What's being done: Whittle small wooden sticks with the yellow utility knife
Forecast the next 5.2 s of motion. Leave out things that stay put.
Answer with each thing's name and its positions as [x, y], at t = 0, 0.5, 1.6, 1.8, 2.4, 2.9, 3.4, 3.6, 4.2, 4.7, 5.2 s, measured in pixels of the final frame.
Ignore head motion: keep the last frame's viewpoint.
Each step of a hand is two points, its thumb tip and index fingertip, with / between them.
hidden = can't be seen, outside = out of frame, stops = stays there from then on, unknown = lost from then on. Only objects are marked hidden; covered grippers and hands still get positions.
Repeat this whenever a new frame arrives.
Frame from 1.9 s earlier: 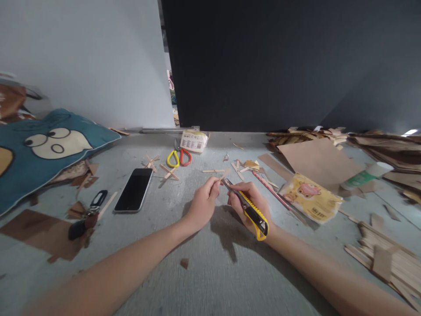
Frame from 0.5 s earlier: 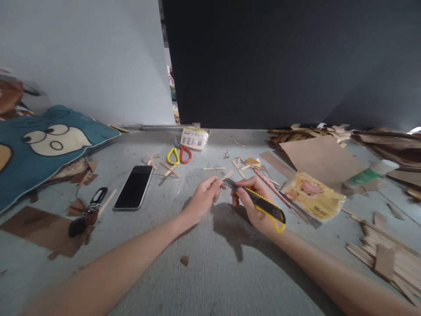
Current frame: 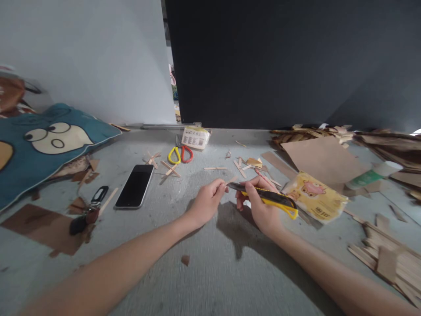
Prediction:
yellow and black utility knife: [266, 197] [266, 197] [263, 195] [262, 194] [260, 192] [268, 202] [247, 210] [244, 212] [242, 206] [237, 204] [240, 213]
small flat wooden stick: [230, 183] [229, 180] [227, 177] [226, 176] [226, 177] [226, 174] [228, 181] [227, 183] [228, 185] [228, 185] [225, 174]
left hand: [227, 183]/[225, 195] [226, 182]/[225, 194] [224, 179]/[222, 190] [223, 179]/[222, 189] [224, 178]/[222, 190] [223, 179]/[226, 187] [227, 185]/[227, 189] [227, 186]/[229, 190] [226, 189]/[228, 192] [227, 190]/[228, 192] [222, 180]/[221, 185]
right hand: [246, 181]/[244, 191] [245, 181]/[244, 189] [244, 182]/[240, 187] [244, 181]/[240, 186] [242, 180]/[239, 184] [247, 187]/[246, 189] [239, 186]/[231, 182] [234, 188]/[226, 184] [232, 187]/[230, 189] [233, 189]/[230, 190] [231, 191]/[229, 194]

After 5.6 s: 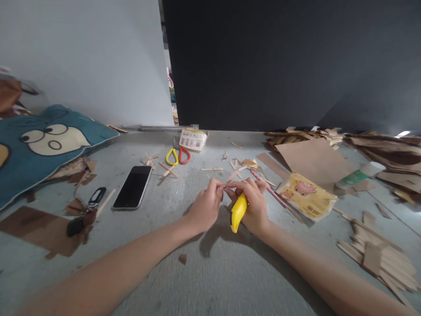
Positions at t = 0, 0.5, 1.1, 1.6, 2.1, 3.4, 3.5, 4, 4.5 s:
yellow and black utility knife: [239, 212] [235, 209] [230, 204] [228, 203] [229, 214] [250, 223] stops
small flat wooden stick: [225, 183] [225, 185] [223, 187] [223, 185] [216, 171] [226, 178] stops
left hand: [222, 188]/[223, 192] [222, 190]/[223, 193] [223, 191]/[222, 195] [218, 186]/[218, 191] [211, 174]/[213, 182] [219, 184]/[220, 187] stops
right hand: [229, 189]/[226, 188] [230, 188]/[228, 190] [228, 191]/[226, 192] [225, 196]/[222, 196] [223, 193]/[219, 196] [228, 200]/[230, 194] stops

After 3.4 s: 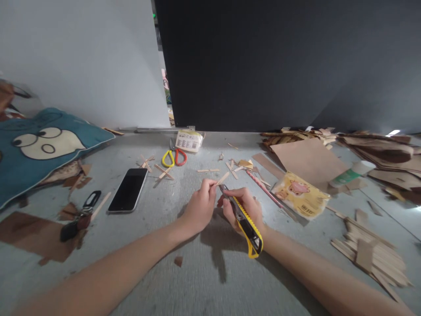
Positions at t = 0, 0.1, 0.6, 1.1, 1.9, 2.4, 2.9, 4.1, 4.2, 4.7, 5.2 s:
yellow and black utility knife: [245, 224] [245, 224] [245, 222] [245, 221] [248, 218] [248, 213] [252, 216] [247, 214] [248, 212] [255, 204] [253, 207]
right hand: [223, 202]/[225, 195] [223, 201]/[226, 195] [222, 202]/[227, 195] [221, 200]/[227, 195] [224, 198]/[227, 194] [224, 194]/[227, 192] [228, 196]/[231, 193] [224, 195]/[227, 193] [226, 193]/[228, 192] [232, 189]/[232, 190] [230, 189]/[230, 190]

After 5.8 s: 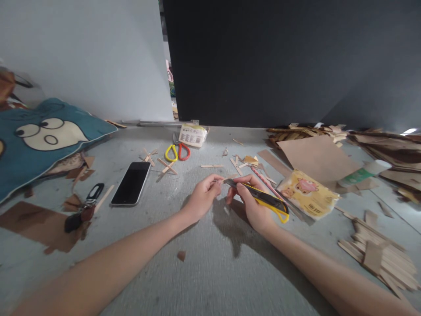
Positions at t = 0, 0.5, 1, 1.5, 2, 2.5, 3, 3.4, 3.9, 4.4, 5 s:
yellow and black utility knife: [261, 197] [252, 211] [252, 209] [256, 207] [256, 205] [257, 202] [256, 201] [256, 201] [258, 201] [257, 201] [254, 199]
small flat wooden stick: [227, 179] [227, 177] [224, 178] [227, 176] [225, 175] [225, 176] [224, 176] [223, 177] [223, 176] [224, 171] [222, 170]
left hand: [224, 180]/[225, 184] [224, 180]/[223, 184] [223, 181]/[224, 186] [222, 178]/[221, 186] [222, 178]/[219, 185] [222, 177]/[218, 186] [222, 177]/[217, 187] [223, 176]/[215, 186] [222, 175]/[219, 184] [223, 178]/[223, 173] [223, 177]/[218, 179]
right hand: [238, 183]/[237, 186] [229, 190]/[231, 189] [231, 188]/[232, 188] [234, 188]/[233, 188] [234, 188]/[233, 188] [234, 186]/[234, 187] [233, 185]/[233, 186] [234, 185]/[233, 185] [236, 185]/[236, 185] [236, 181]/[236, 181] [232, 180]/[231, 182]

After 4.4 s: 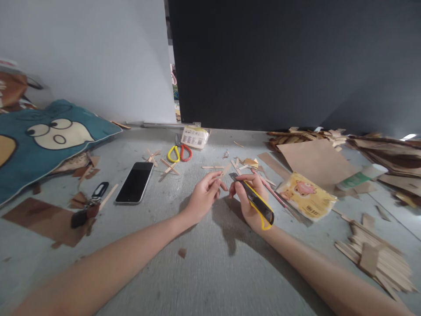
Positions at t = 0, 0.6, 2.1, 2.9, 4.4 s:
yellow and black utility knife: [257, 202] [254, 200] [254, 209] [252, 213] [248, 211]
left hand: [224, 178]/[224, 174] [224, 178]/[219, 180] [221, 176]/[218, 180] [224, 183]/[219, 190] [224, 182]/[222, 190]
right hand: [237, 182]/[237, 182] [232, 181]/[232, 182] [233, 191]/[235, 183] stops

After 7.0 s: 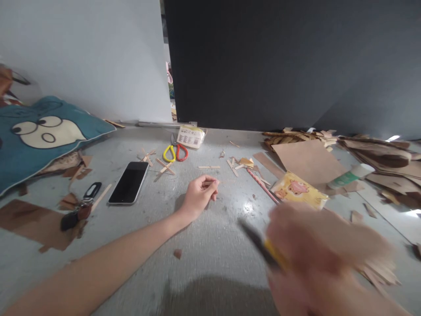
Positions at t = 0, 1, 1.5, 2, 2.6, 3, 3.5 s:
yellow and black utility knife: [264, 248] [262, 212] [244, 206] [241, 207] [239, 207] [243, 203] [245, 205]
small flat wooden stick: [212, 181] [210, 172] [217, 174] [218, 174] [216, 175] stops
right hand: [264, 278]/[244, 267] [242, 190]/[231, 185] [226, 190]/[224, 185] [224, 190]/[221, 188] [221, 191]/[220, 190] [224, 186]/[219, 187] [226, 187]/[223, 185]

